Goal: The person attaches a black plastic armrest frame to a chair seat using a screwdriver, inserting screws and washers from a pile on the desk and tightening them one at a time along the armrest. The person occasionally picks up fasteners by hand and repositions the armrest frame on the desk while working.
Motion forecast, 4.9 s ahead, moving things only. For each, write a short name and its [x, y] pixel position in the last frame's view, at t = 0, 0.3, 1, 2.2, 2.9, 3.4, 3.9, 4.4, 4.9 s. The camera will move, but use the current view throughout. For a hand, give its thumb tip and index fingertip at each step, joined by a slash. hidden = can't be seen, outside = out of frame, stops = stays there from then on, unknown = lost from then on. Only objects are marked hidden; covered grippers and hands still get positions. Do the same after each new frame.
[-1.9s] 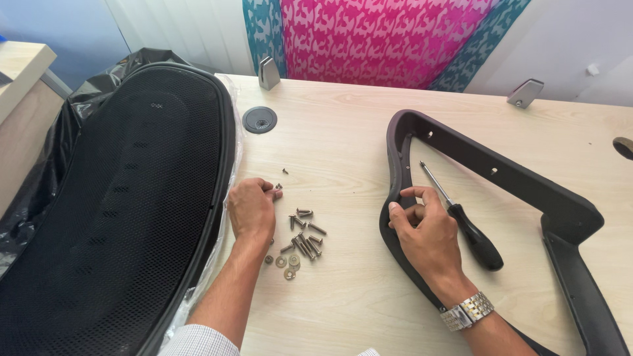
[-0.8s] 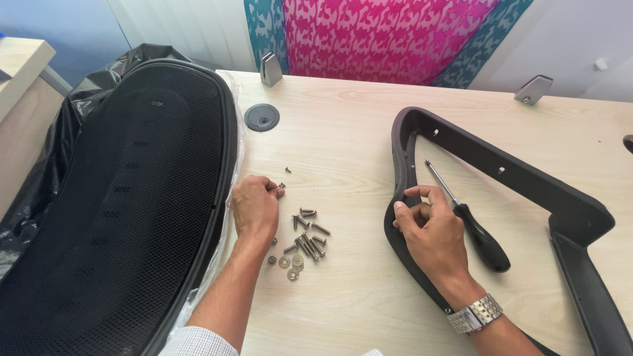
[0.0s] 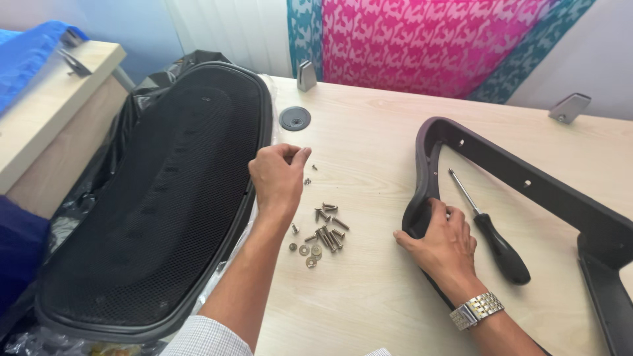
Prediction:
black plastic armrest frame: [418, 213] [413, 215] [409, 246] [409, 258] [411, 251] [412, 253] [413, 253] [417, 256] [419, 256]
black-handled screwdriver: [489, 229] [489, 229] [489, 229] [480, 227] [474, 178] [459, 178] [452, 182] [462, 187] [461, 191]
left hand: [304, 148]/[300, 153] [315, 156]/[310, 165] [379, 198]/[378, 219] [386, 215]/[395, 222] [376, 193]/[389, 208] [379, 193]/[389, 210] [385, 197]/[391, 211] [387, 197]/[393, 212] [390, 195]/[395, 212]
right hand: [396, 239]/[432, 203] [395, 244]/[424, 208] [412, 318]/[411, 257] [468, 243]/[477, 225] [450, 147]/[476, 122] [433, 151]/[458, 125] [421, 162]/[433, 127] [422, 158]/[427, 121] [426, 158]/[431, 129]

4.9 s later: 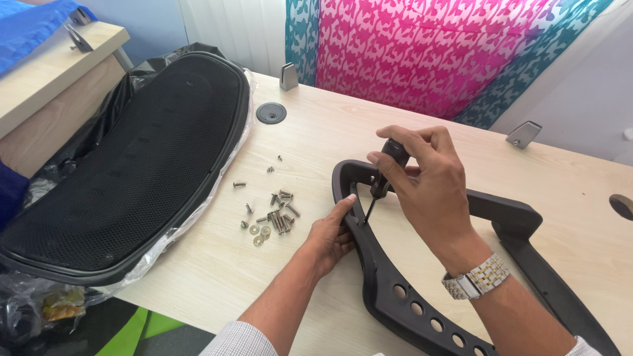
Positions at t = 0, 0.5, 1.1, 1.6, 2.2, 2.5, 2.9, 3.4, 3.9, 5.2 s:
right hand: [371, 156]/[379, 131] [377, 149]/[384, 127] [386, 148]/[388, 122] [387, 147]/[385, 122] [370, 155]/[380, 137] [384, 149]/[380, 130] [396, 145]/[388, 122] [384, 147]/[391, 127] [393, 136]/[382, 118] [386, 134]/[393, 123]

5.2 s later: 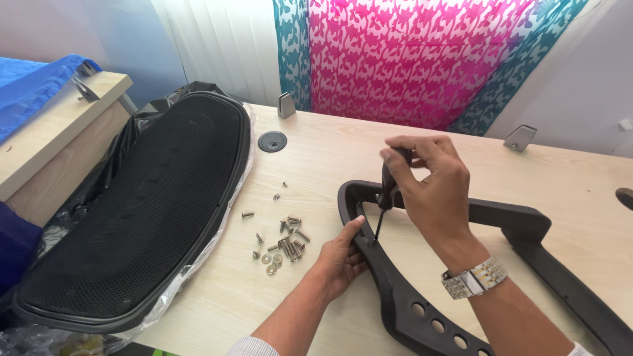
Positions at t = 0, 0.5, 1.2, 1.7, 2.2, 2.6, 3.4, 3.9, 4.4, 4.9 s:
left hand: [361, 218]/[369, 234] [370, 225]/[370, 237] [352, 217]/[360, 233] [356, 217]/[364, 233] [360, 218]/[367, 235] [363, 220]/[370, 236] [364, 219]/[374, 235] [367, 228]/[372, 236] stops
right hand: [387, 153]/[392, 141] [400, 149]/[408, 139] [377, 163]/[378, 152] [402, 152]/[403, 143] [406, 158]/[393, 147] [411, 155]/[396, 149] [415, 157]/[407, 145] [384, 158]/[388, 149] [381, 151]/[388, 148] [386, 152]/[390, 146]

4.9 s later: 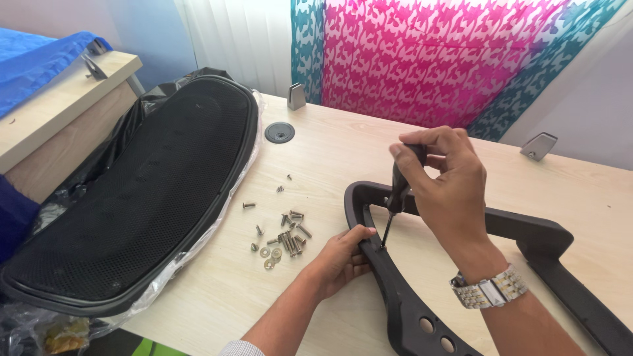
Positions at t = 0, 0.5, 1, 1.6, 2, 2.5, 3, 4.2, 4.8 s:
right hand: [398, 149]/[403, 143] [406, 147]/[411, 139] [406, 155]/[400, 149] [402, 150]/[398, 143] [402, 152]/[395, 146] [402, 154]/[408, 144] [386, 162]/[394, 149] [397, 161]/[404, 148] [432, 153]/[421, 143]

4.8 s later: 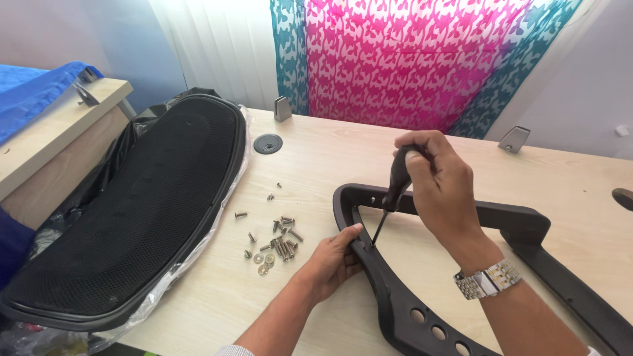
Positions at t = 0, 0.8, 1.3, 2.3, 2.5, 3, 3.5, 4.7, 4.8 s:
black-handled screwdriver: [394, 195] [391, 197] [384, 201] [379, 202] [374, 207] [377, 205] stops
left hand: [358, 225]/[366, 240] [361, 228]/[361, 242] [360, 232]/[360, 241] [361, 235]/[362, 242] stops
right hand: [411, 151]/[400, 143] [397, 158]/[399, 140] [388, 168]/[383, 150] [374, 179]/[376, 148] [370, 179]/[364, 156] [366, 177]/[368, 154] [383, 165]/[381, 144] [382, 161]/[373, 154] [388, 162]/[376, 157]

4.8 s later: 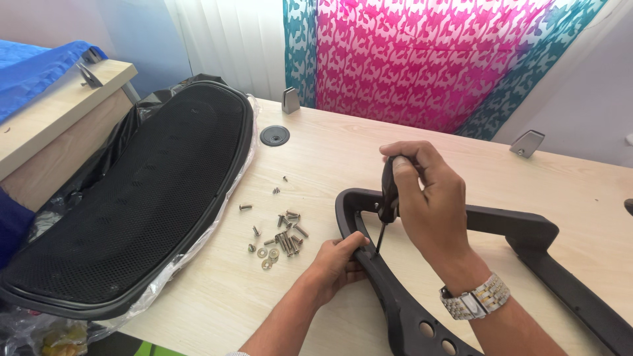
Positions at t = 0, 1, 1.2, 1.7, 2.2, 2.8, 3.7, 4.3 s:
black-handled screwdriver: [389, 204] [387, 201] [398, 200] [397, 200] [408, 196] [454, 181] [446, 189] [445, 189]
left hand: [365, 237]/[370, 246] [364, 235]/[369, 244] [363, 234]/[369, 243] [365, 236]/[369, 246] [362, 234]/[346, 202] [379, 240]/[369, 211] [382, 236]/[369, 241] [376, 233]/[376, 232]
right hand: [399, 161]/[387, 155] [383, 166]/[384, 143] [409, 162]/[402, 138] [394, 176]/[400, 143] [411, 169]/[422, 136] [490, 146]/[504, 126] [481, 156]/[496, 137] [479, 157]/[492, 140]

